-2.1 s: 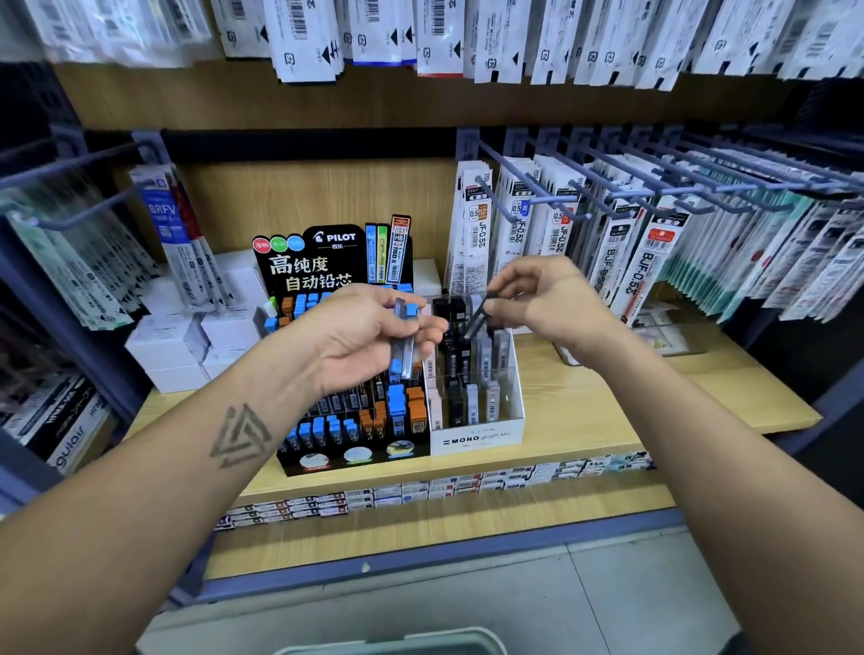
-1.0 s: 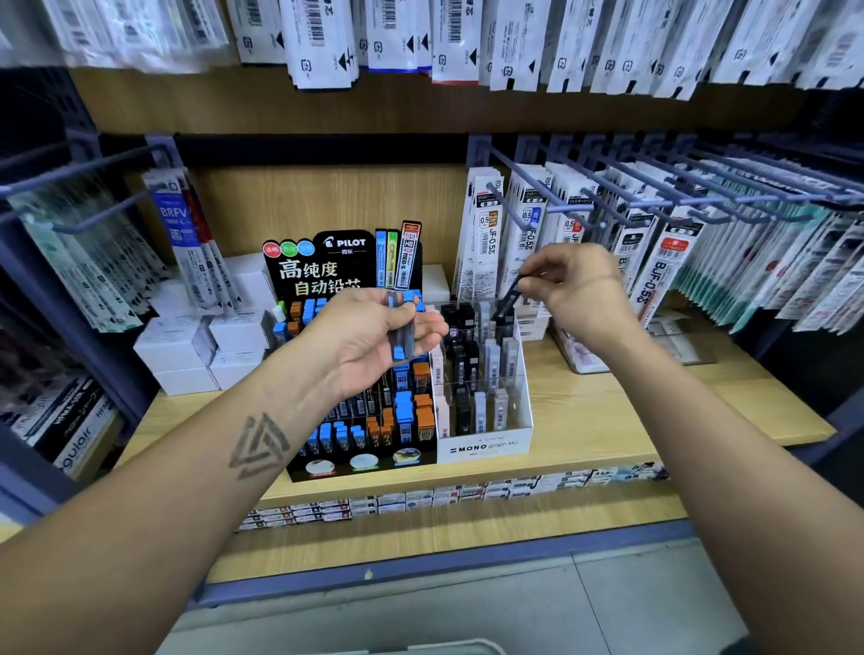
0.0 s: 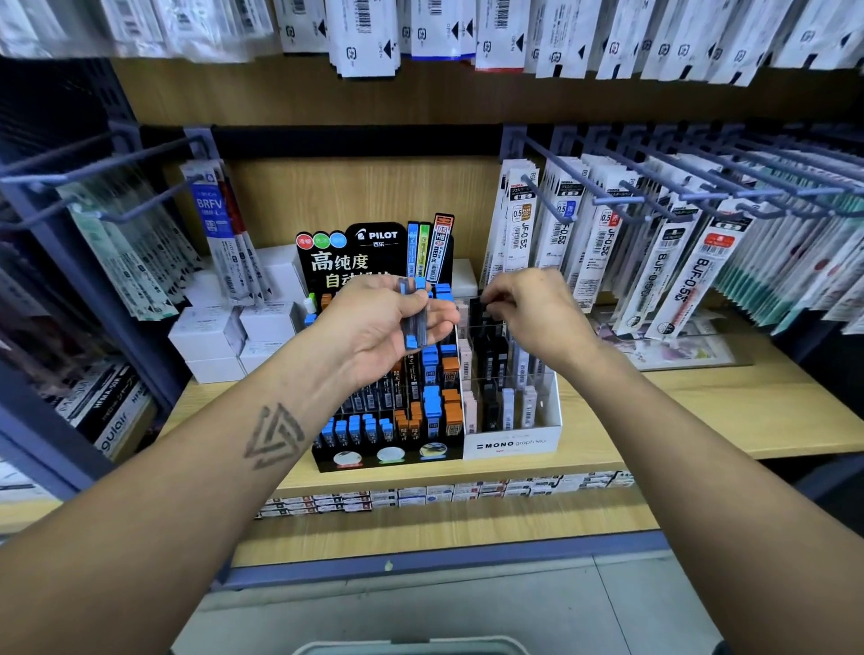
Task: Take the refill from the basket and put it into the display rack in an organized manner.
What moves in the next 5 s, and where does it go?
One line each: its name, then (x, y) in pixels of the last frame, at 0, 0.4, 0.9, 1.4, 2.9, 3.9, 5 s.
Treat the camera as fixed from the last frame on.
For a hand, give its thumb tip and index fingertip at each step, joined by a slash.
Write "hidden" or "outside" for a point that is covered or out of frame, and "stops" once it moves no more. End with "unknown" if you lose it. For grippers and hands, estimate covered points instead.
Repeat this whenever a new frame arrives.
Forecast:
blue-capped lead refill case: (421, 313) (424, 314) (430, 333) (445, 334) (336, 353) hidden hidden
blue-capped lead refill case: (408, 316) (411, 316) (418, 333) (409, 334) (265, 296) (314, 340) (322, 353)
left hand: (424, 304)/(426, 295) (424, 305)/(429, 293) (441, 321)/(454, 319) (420, 355)/(431, 356) (277, 292)/(298, 296) (286, 350)/(297, 349) (252, 338)/(256, 319)
right hand: (493, 305)/(478, 299) (496, 303)/(479, 297) (486, 296)/(477, 292) (460, 337)/(455, 318) (340, 340)/(332, 332) (342, 334)/(337, 320) (316, 342)/(317, 326)

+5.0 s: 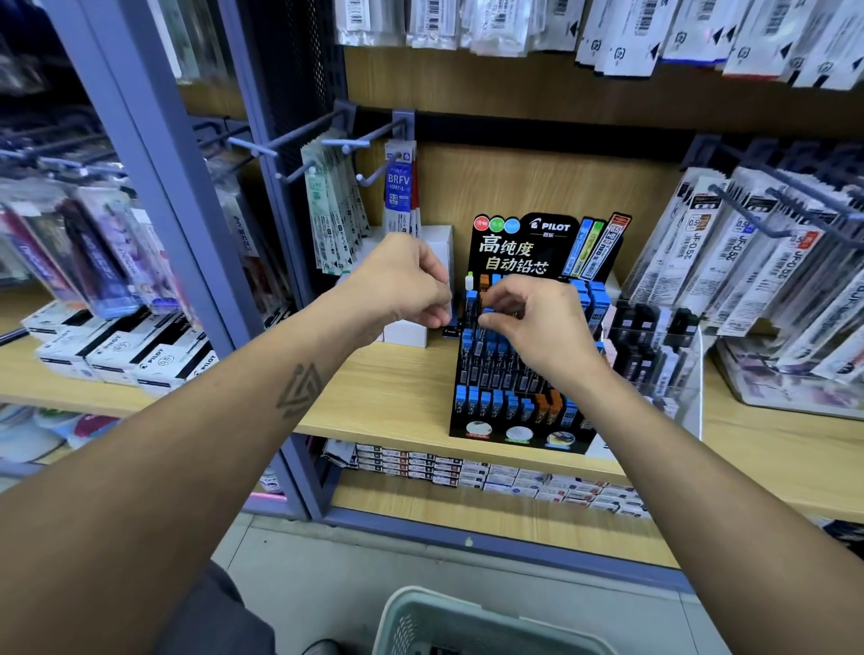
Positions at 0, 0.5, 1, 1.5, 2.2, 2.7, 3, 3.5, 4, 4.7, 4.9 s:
left hand: (434, 303)/(438, 287) (431, 309)/(449, 310) outside outside outside outside outside outside outside outside outside
right hand: (480, 317)/(483, 302) (486, 316)/(486, 317) outside outside outside outside outside outside outside outside outside

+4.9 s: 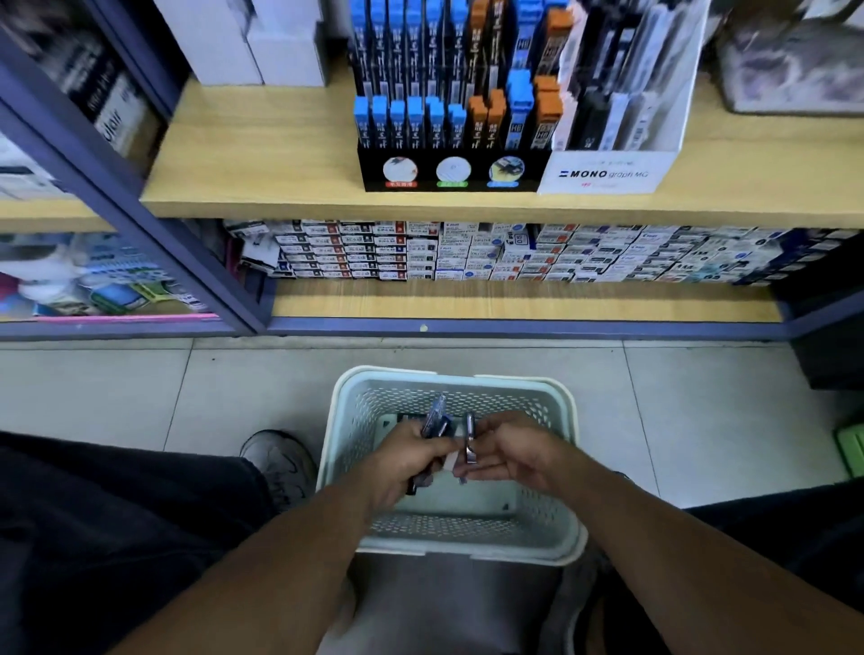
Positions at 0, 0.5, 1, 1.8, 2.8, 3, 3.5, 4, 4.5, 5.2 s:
bunch of lead refill cases: (429, 439) (451, 400) outside outside outside outside outside outside outside outside
black lead refill case: (470, 438) (481, 386) outside (729, 29) (698, 87) (747, 41) stops
blue-capped lead refill case: hidden hidden (524, 36) outside outside outside outside outside outside (451, 75)
white lead refill case: (450, 461) (471, 417) outside outside outside outside outside outside outside outside
left hand: (462, 445)/(452, 448) (489, 420)/(476, 416) outside outside outside outside outside outside outside outside
right hand: (475, 453)/(462, 444) (508, 393)/(492, 386) outside (746, 3)/outside (697, 41)/(678, 43) outside outside outside outside (440, 47)/(441, 50)

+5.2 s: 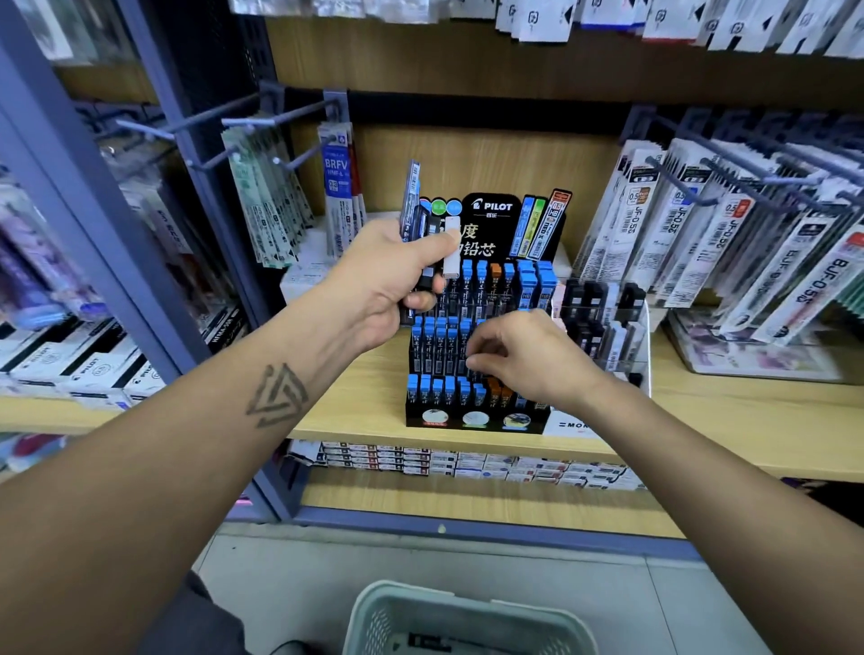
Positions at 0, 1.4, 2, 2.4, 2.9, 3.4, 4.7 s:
bunch of lead refill cases: (416, 230) (561, 288) (556, 282) (572, 275) (564, 267) (571, 288) (574, 287)
white lead refill case: (452, 246) (614, 311) (620, 309) (616, 314) (688, 286) (643, 343) hidden
left hand: (456, 241)/(444, 244) (596, 318)/(592, 310) (587, 309)/(577, 299) (607, 304)/(590, 295) (597, 291)/(585, 284) (610, 314)/(589, 310) (612, 306)/(585, 321)
right hand: (467, 359)/(468, 358) (639, 314)/(633, 303) (644, 328)/(631, 307) (624, 325)/(613, 309) (683, 284)/(692, 278) (641, 326)/(645, 320) (607, 333)/(604, 315)

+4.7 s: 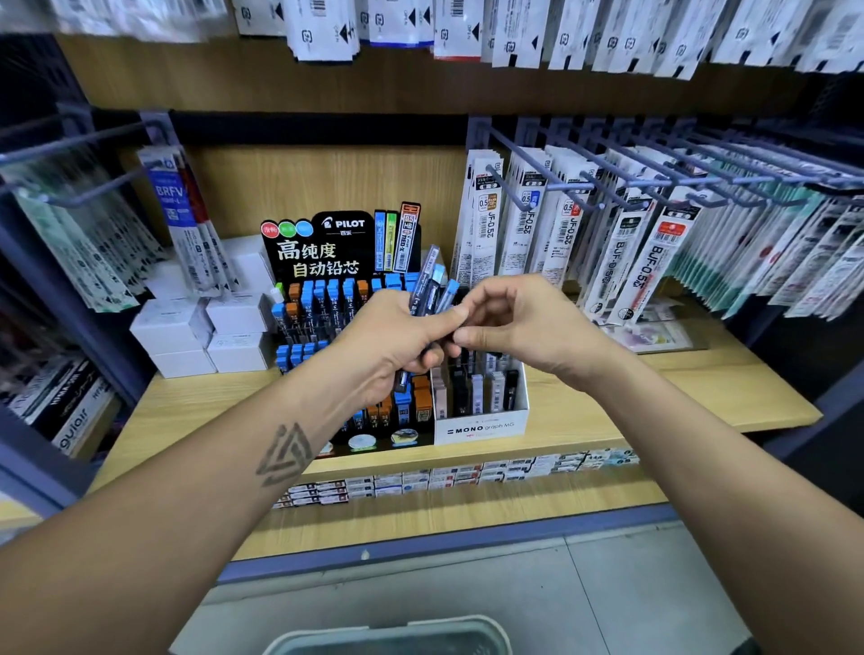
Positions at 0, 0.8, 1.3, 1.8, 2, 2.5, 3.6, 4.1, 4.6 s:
bunch of lead refill cases: (429, 297) (445, 321) (452, 337) (416, 321) (412, 313) (321, 294) (223, 310) (221, 307) (227, 303)
black lead refill case: (456, 308) (517, 388) (516, 389) (516, 389) (516, 389) hidden hidden hidden hidden
blue-capped lead refill case: hidden hidden (470, 328) (460, 331) (463, 327) (389, 353) (327, 347) (328, 305) (336, 337)
blue-capped lead refill case: hidden hidden hidden (436, 312) (432, 303) (338, 288) (248, 292) (248, 287) (253, 285)
left hand: (463, 313)/(448, 328) (484, 329)/(475, 348) (488, 358)/(483, 362) (449, 334)/(452, 344) (443, 324)/(444, 336) (349, 307)/(358, 318) (262, 310)/(273, 332) (262, 306)/(271, 329) (267, 302)/(278, 325)
right hand: (461, 339)/(459, 322) (511, 379)/(505, 372) (472, 323)/(472, 315) (485, 326)/(477, 308) (486, 309)/(483, 297) (404, 328)/(402, 320) (328, 325)/(322, 319) (345, 272)/(340, 266) (334, 321)/(328, 320)

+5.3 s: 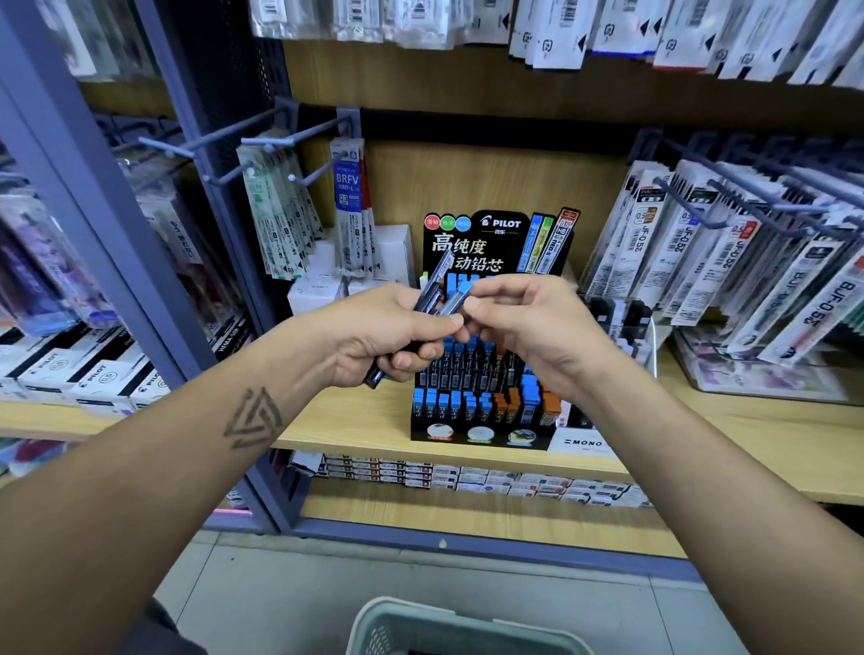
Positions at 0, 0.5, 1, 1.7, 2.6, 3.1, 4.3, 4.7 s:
bunch of lead refill cases: (424, 305) (410, 300) (397, 297) (416, 325) (462, 320) (435, 296) (381, 283) (390, 291)
blue-capped lead refill case: (455, 303) (461, 318) (451, 368) hidden hidden hidden hidden hidden
blue-capped lead refill case: hidden hidden hidden (445, 289) (511, 319) (487, 316) (468, 314) (461, 324)
left hand: (462, 324)/(465, 342) (445, 322)/(451, 339) (428, 309)/(435, 324) (455, 338)/(459, 357) (504, 327)/(503, 340) (474, 301)/(471, 307) (417, 240)/(417, 273) (429, 245)/(426, 281)
right hand: (470, 304)/(467, 294) (490, 317)/(482, 299) (451, 358)/(446, 350) (461, 304)/(456, 285) (529, 302)/(526, 281) (507, 326)/(505, 316) (473, 292)/(466, 286) (469, 307)/(459, 302)

